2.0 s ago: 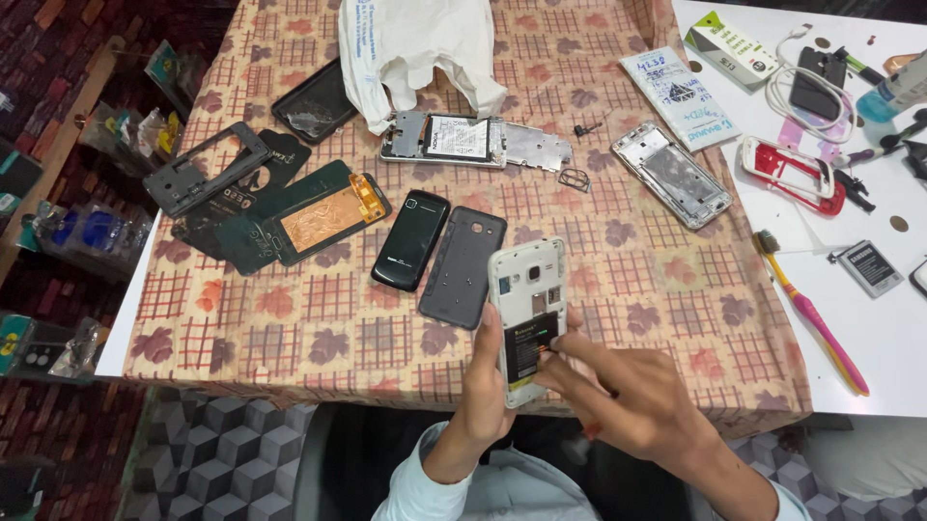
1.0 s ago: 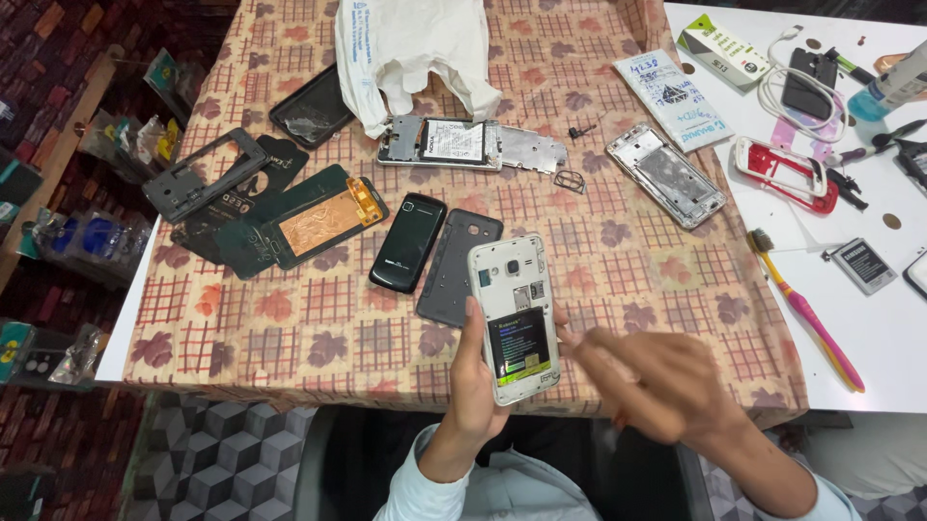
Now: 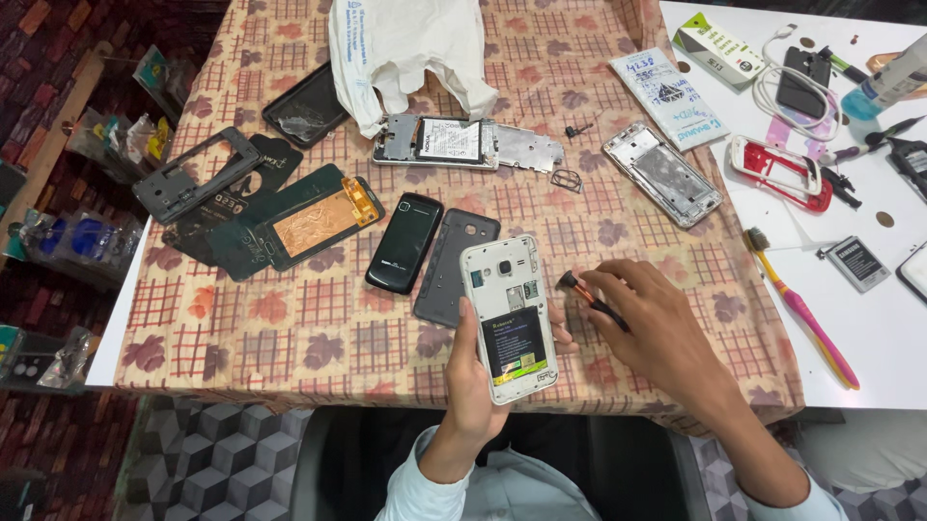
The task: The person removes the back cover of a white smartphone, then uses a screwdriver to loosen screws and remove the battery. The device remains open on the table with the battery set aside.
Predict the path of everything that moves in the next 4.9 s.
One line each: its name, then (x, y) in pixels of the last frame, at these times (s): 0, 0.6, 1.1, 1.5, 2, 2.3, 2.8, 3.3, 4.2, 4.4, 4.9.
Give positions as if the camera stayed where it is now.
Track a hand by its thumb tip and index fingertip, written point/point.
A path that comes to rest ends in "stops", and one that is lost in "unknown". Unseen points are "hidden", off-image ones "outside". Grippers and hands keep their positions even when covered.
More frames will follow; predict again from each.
white smartphone without back cover: (510, 318) (515, 318) (515, 318) (516, 320) (497, 317) (515, 325) (503, 329) (521, 345) (547, 426) (550, 427) (559, 426)
black and green phone battery: (514, 344) (519, 342) (520, 342) (521, 344) (516, 348) (529, 351) (704, 241) (643, 257) stops
left hand: (459, 302)/(542, 293) (468, 303)/(532, 289) (472, 305)/(534, 291) (472, 311)/(534, 300) (450, 311)/(529, 303) (467, 313)/(521, 292) (450, 309)/(537, 304) (470, 317)/(558, 323) (490, 386)/(583, 369) (489, 390)/(584, 372) (501, 389)/(571, 347)
right hand: (587, 315)/(585, 275) (566, 370)/(570, 354) (560, 377)/(548, 356) (555, 375)/(545, 354) (524, 417)/(511, 428) (556, 357)/(582, 355) (703, 270)/(711, 260) (654, 282)/(663, 265) (543, 409)/(511, 366) (547, 404)/(512, 356) (554, 403)/(520, 342)

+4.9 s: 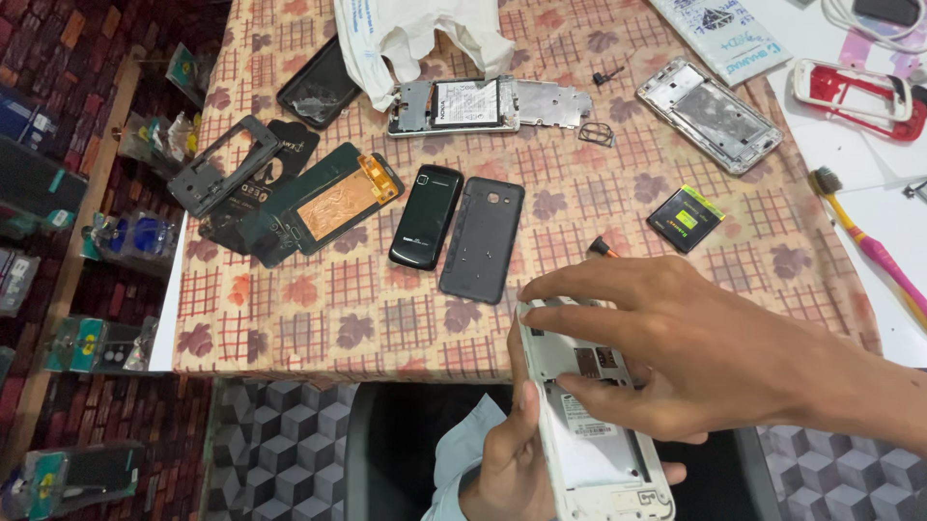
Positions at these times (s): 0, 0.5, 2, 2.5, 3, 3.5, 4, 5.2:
white smartphone without back cover: (588, 408) (602, 416) (592, 451) (593, 463) (531, 389) (597, 324) (602, 299) (595, 295)
left hand: (525, 372)/(602, 323) (545, 391)/(569, 306) (542, 401)/(603, 378) (510, 384)/(623, 379) (518, 481)/(549, 306) (512, 368)/(615, 297) (508, 349)/(618, 280) (518, 332)/(603, 267)
right hand: (582, 386)/(543, 322) (589, 398)/(533, 336) (640, 450)/(593, 423) (650, 423)/(620, 450) (557, 423)/(569, 369) (579, 354)/(596, 326) (572, 306)/(596, 302) (546, 354)/(583, 312)

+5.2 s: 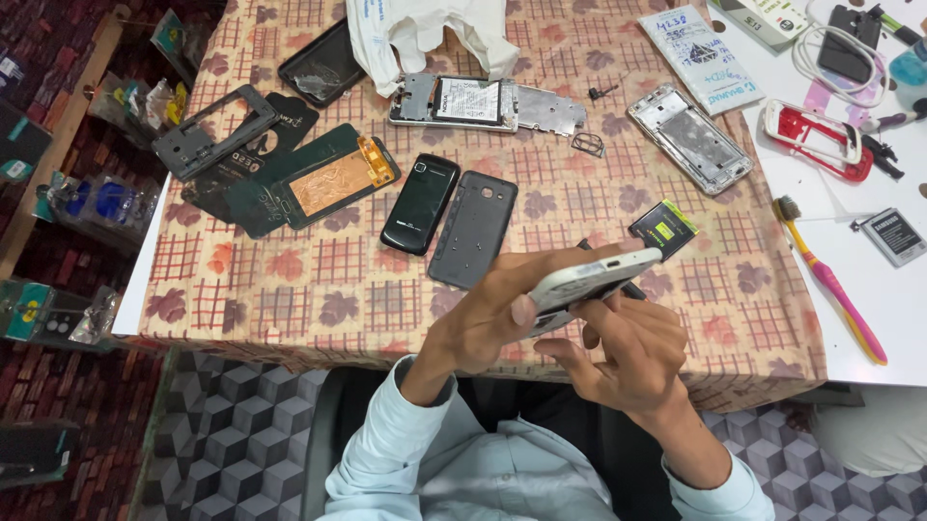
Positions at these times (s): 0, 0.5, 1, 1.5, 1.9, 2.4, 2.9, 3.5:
white smartphone without back cover: (591, 284) (570, 287) (578, 298) (605, 407) (562, 435) (516, 364) (504, 365) (506, 355)
left hand: (520, 308)/(601, 257) (528, 329)/(585, 244) (622, 373)/(552, 230) (559, 431)/(580, 414) (501, 409)/(583, 349) (474, 351)/(517, 288) (451, 342)/(495, 282) (449, 327)/(496, 275)
right hand: (536, 341)/(576, 303) (556, 355)/(586, 314) (579, 356)/(594, 322) (616, 414)/(627, 379) (571, 440)/(595, 448) (582, 374)/(587, 375) (523, 392)/(523, 365) (531, 405)/(542, 364)

